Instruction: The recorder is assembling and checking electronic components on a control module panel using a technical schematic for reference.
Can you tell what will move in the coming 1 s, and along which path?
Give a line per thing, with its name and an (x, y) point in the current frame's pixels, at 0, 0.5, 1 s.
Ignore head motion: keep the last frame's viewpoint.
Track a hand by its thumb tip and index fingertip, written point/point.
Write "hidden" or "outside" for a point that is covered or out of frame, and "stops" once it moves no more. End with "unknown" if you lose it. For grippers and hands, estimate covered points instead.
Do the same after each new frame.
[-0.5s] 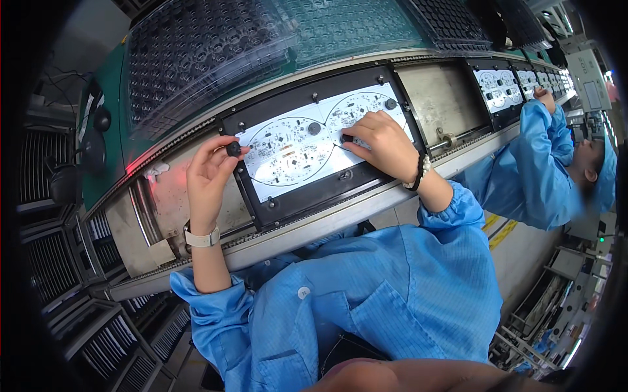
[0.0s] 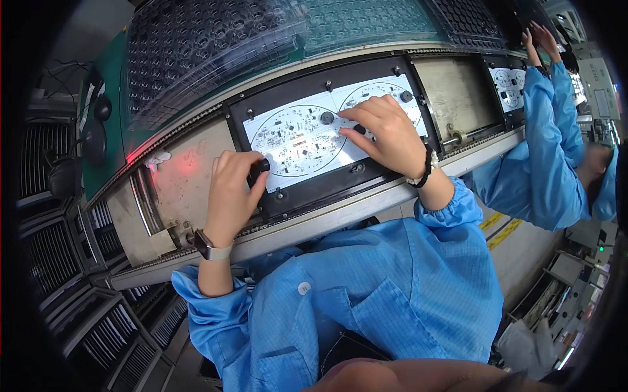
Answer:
right hand: (347, 132)/(345, 115) (343, 139)/(344, 131) (340, 145)/(339, 138)

